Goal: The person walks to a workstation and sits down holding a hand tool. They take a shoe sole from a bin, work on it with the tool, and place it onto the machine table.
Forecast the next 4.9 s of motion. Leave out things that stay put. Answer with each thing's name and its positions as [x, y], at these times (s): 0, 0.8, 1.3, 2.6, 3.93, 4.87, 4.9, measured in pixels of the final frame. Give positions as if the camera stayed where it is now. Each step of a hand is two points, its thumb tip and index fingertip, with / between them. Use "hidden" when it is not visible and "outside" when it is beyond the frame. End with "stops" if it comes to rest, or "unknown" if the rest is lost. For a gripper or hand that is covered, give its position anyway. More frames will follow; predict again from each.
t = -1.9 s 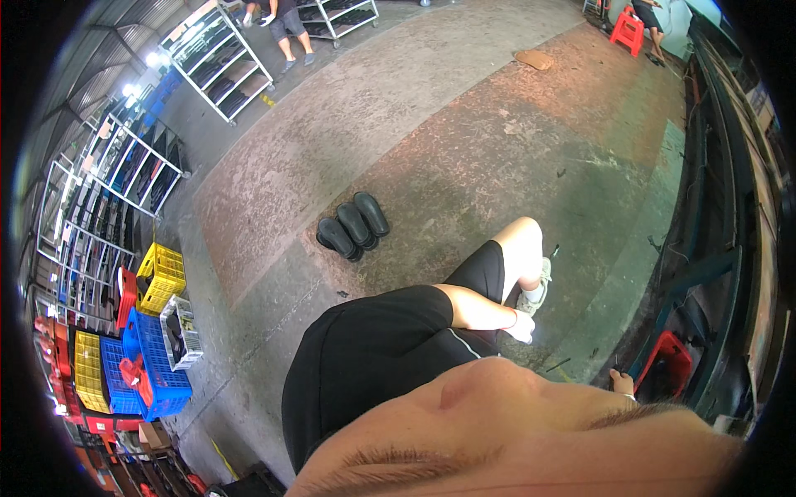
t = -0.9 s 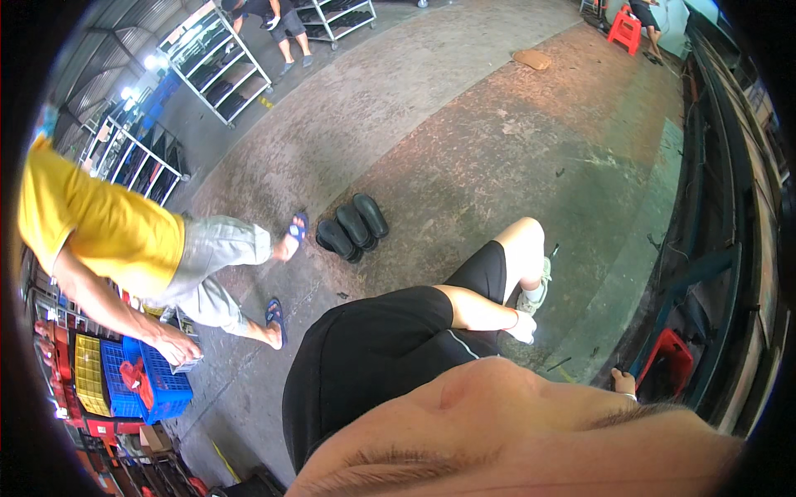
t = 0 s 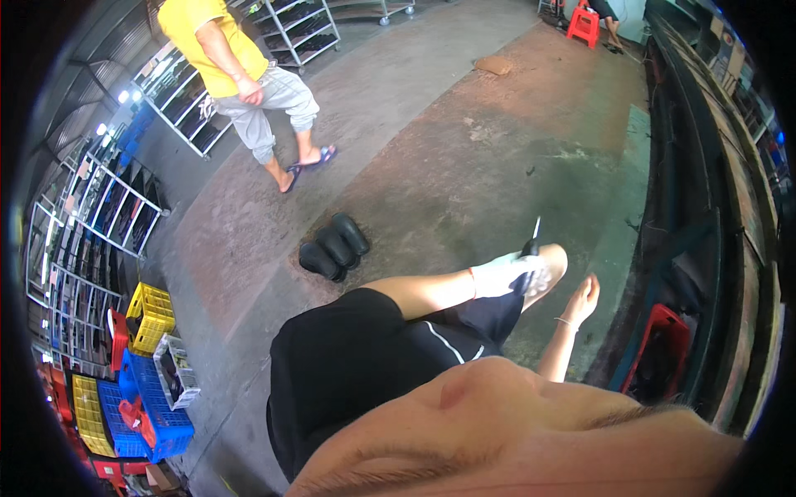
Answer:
black-handled hook tool: [531, 246] [539, 279] [539, 276] [535, 275] [535, 273] [559, 322] [557, 321]
left hand: [538, 265]/[546, 267] [540, 296]/[548, 301] [543, 293]/[549, 299] [540, 289]/[546, 297] [538, 289]/[546, 295] [558, 340]/[555, 339] [557, 338]/[553, 338]
right hand: [590, 279]/[592, 274] [544, 315]/[537, 310] [544, 314]/[537, 309] [548, 311]/[538, 314] [546, 309]/[534, 314] [544, 336]/[537, 341] [544, 335]/[536, 338]

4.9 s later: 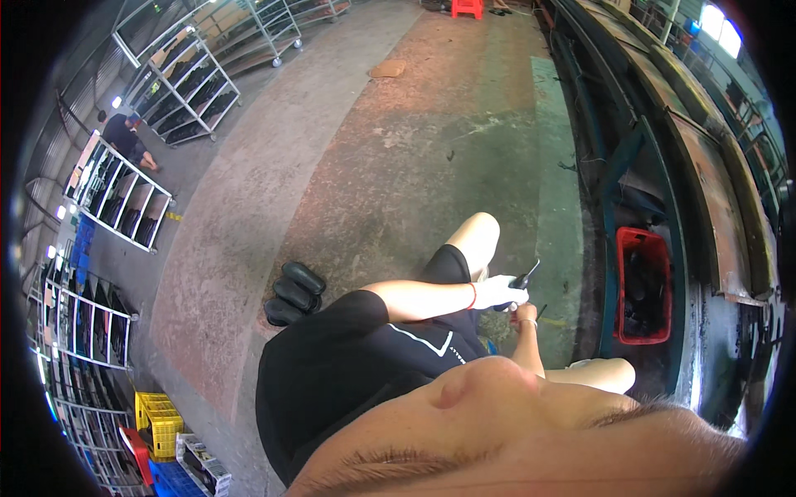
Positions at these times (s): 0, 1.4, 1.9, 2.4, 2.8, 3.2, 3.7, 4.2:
black-handled hook tool: [520, 282] [523, 308] stops
left hand: [526, 298]/[522, 299] [523, 325]/[516, 320] [519, 325]/[513, 317] stops
right hand: [519, 300]/[513, 306] [604, 345]/[606, 344] [603, 328]/[605, 327] stops

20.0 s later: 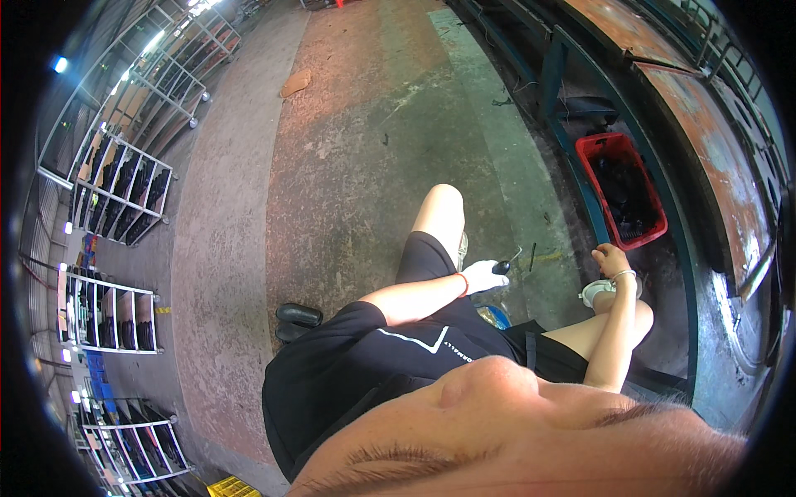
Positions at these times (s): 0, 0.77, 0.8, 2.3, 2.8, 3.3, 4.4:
black-handled hook tool: [502, 267] [504, 267] [503, 267] [493, 270] [480, 284] hidden hidden
left hand: [508, 283]/[500, 276] [509, 283]/[501, 276] [508, 283]/[501, 275] [496, 285]/[489, 284] [452, 300]/[447, 300] [454, 310]/[448, 308] [486, 293]/[477, 288]
right hand: [594, 253]/[597, 250] [595, 252]/[599, 247] [595, 252]/[599, 247] [617, 252]/[637, 203] [600, 279]/[642, 235] [623, 291]/[647, 243] [561, 281]/[583, 244]

